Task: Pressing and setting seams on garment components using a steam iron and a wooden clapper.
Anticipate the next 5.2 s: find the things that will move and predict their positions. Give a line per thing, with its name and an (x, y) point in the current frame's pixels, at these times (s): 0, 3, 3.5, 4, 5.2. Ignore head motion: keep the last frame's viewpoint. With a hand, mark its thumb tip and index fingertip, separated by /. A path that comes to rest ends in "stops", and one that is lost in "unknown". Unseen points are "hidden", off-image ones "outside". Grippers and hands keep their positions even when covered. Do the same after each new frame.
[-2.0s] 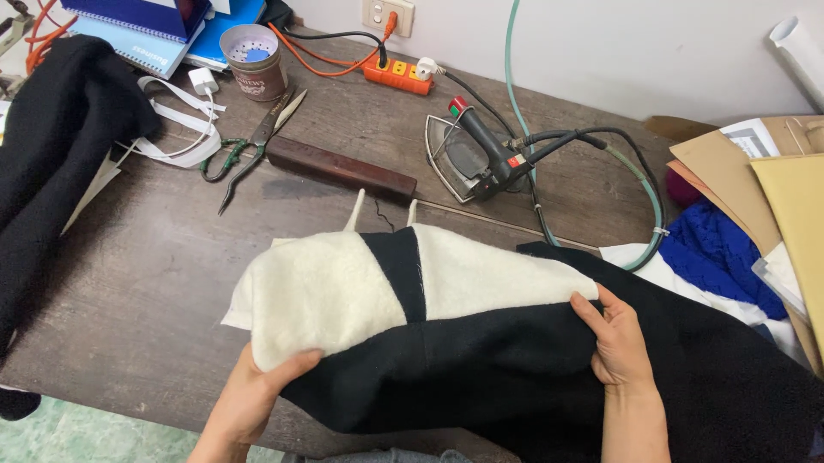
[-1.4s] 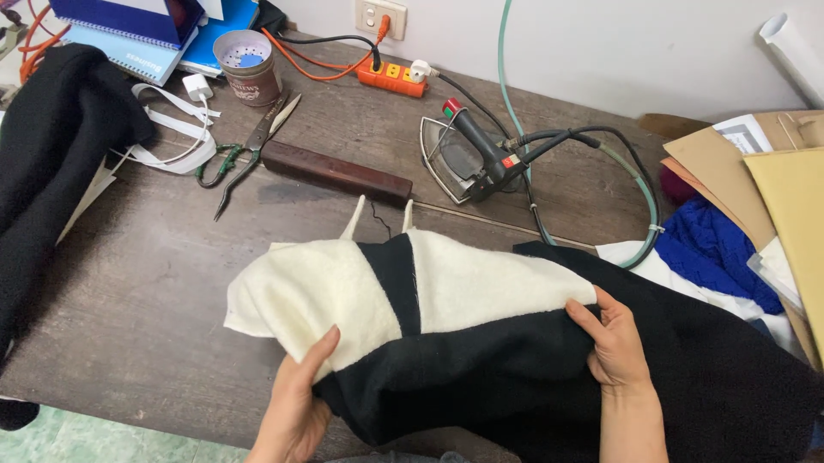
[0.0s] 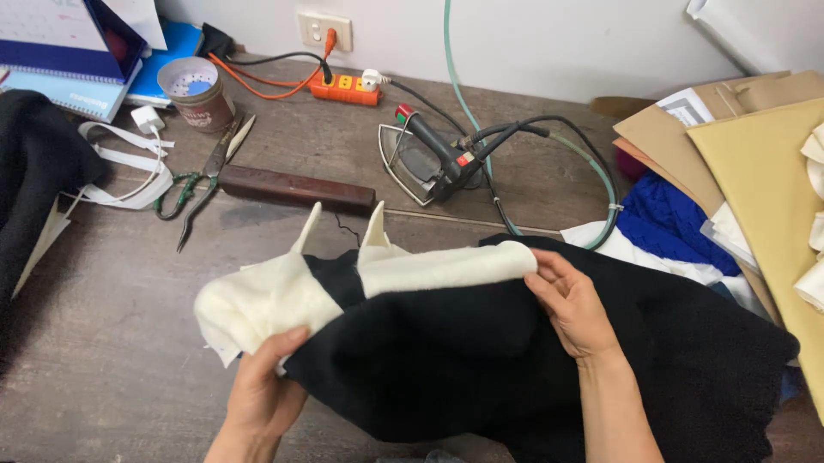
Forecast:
black and white garment: (431, 341) (226, 307) (379, 356) (376, 351) (417, 350)
right hand: (526, 278)/(522, 253) outside (494, 447)/(500, 424) (519, 373)/(510, 359) (541, 262)/(538, 253)

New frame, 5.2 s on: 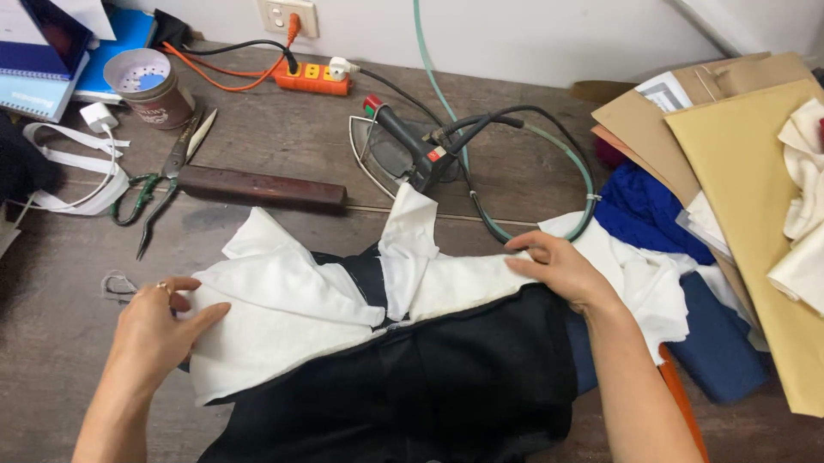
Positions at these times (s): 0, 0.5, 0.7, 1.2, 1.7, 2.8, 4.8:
black and white garment: (386, 354) (378, 343) (381, 343) (377, 338) (369, 345) (381, 351) (355, 332)
left hand: (220, 308)/(197, 292) (219, 249)/(198, 231) (171, 342)/(148, 326) (235, 377)/(215, 358) (175, 388)/(181, 385) (160, 381)/(167, 383) (499, 295)/(497, 290)
right hand: (510, 262)/(507, 251) (543, 266)/(537, 258) (589, 335)/(575, 328) (541, 420)/(532, 413) (571, 421)/(556, 400) (623, 398)/(624, 388) (394, 111)/(405, 124)

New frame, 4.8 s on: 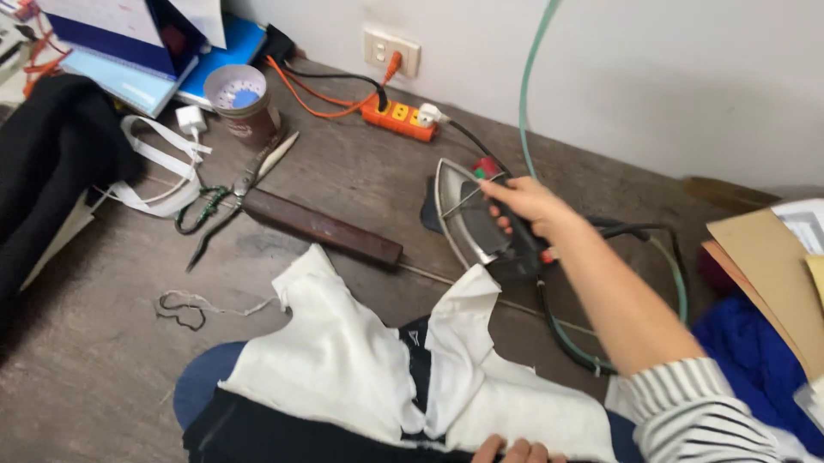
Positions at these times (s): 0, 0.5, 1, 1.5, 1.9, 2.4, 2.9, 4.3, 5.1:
steam iron: (483, 225) outside outside outside outside outside outside outside outside
left hand: (557, 461)/(555, 451) outside/(579, 461) outside outside outside/(389, 462) outside/(430, 461) outside/(426, 462) outside/(390, 462) outside/(406, 456)
right hand: (480, 185)/(489, 199) (802, 440)/outside outside outside outside outside outside outside outside

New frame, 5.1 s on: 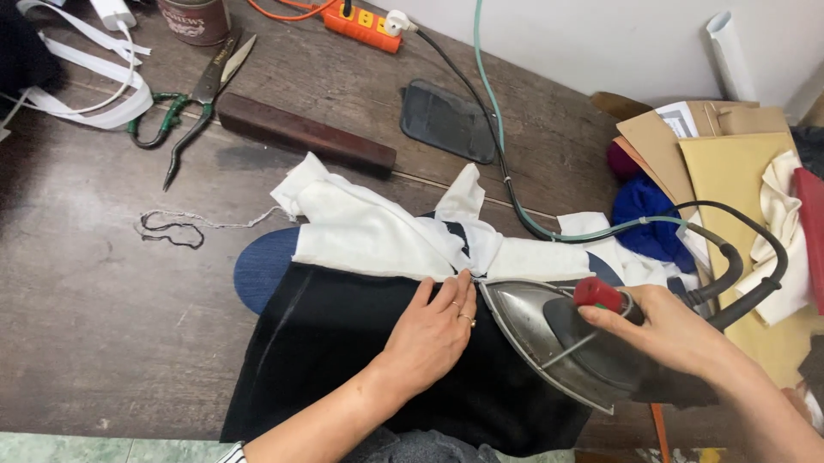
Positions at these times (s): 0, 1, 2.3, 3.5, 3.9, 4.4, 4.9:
steam iron: (573, 338) (537, 349) (466, 343) (342, 330) (366, 333) (494, 352) (561, 385)
left hand: (470, 322)/(475, 281) (412, 314)/(420, 286) (316, 305)/(324, 277) outside/(35, 382) (202, 377)/(238, 356) (252, 180)/(257, 168) (295, 153)/(303, 112)
right hand: (582, 310)/(622, 333) (533, 306)/(587, 328) (464, 310)/(506, 342) (281, 295)/(365, 288) (310, 304)/(380, 272) (475, 326)/(517, 316) (560, 359)/(623, 386)

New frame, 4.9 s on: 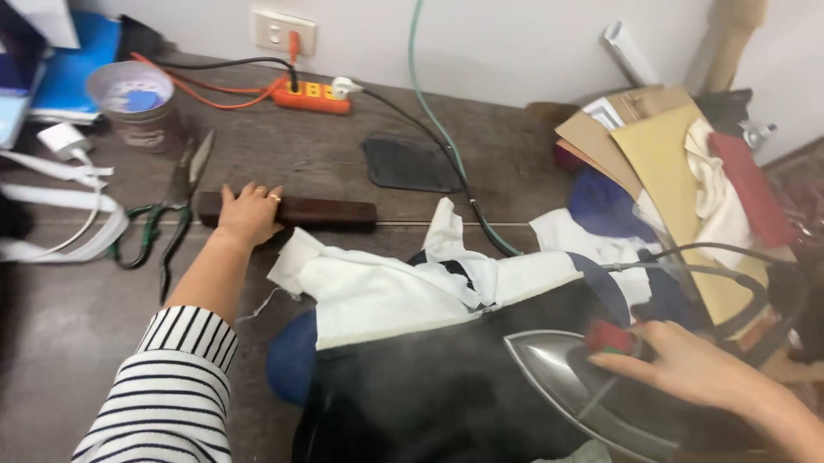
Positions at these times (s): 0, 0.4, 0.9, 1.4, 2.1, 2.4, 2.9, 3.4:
steam iron: (599, 383) (586, 371) (563, 353) (654, 360) (580, 324) (598, 324) (579, 345) (573, 343)
dark wooden clapper block: (288, 212) (292, 207) (333, 343) (425, 330) (354, 350) stops
left hand: (283, 229)/(282, 189) (294, 236)/(280, 194) (334, 373)/(339, 308) (424, 362)/(429, 295) (367, 371)/(351, 312) stops
right hand: (591, 361)/(651, 369) (591, 350)/(651, 358) (556, 330)/(606, 331) (655, 320)/(698, 332) (590, 316)/(603, 319) (604, 317)/(612, 317) (578, 325)/(579, 331) (570, 320)/(619, 322)

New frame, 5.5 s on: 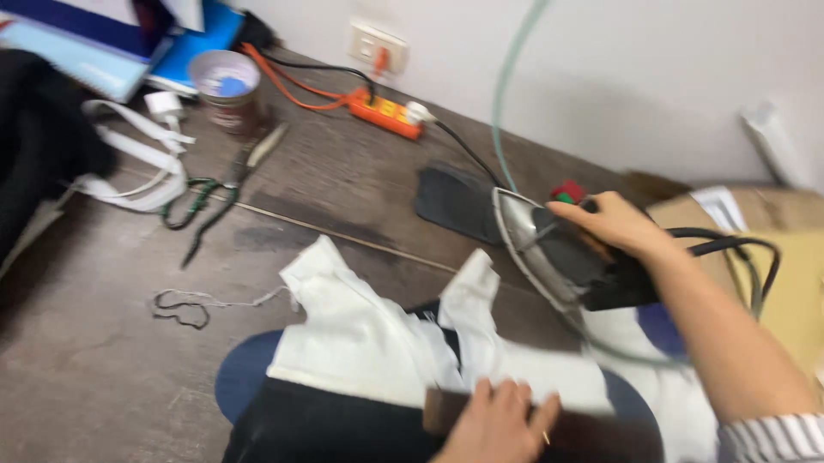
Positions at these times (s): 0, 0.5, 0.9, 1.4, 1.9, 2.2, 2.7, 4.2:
steam iron: (563, 251) (452, 196) (452, 188) stops
dark wooden clapper block: (541, 431) (535, 427) (531, 424) (526, 420) (543, 428) outside (564, 418) (475, 416)
right hand: (547, 203)/(599, 241) (435, 167)/(460, 180) (490, 231)/(490, 180) (486, 223)/(494, 180) (549, 260)/(552, 233) (771, 409)/(750, 394) outside (713, 440)/(686, 424)

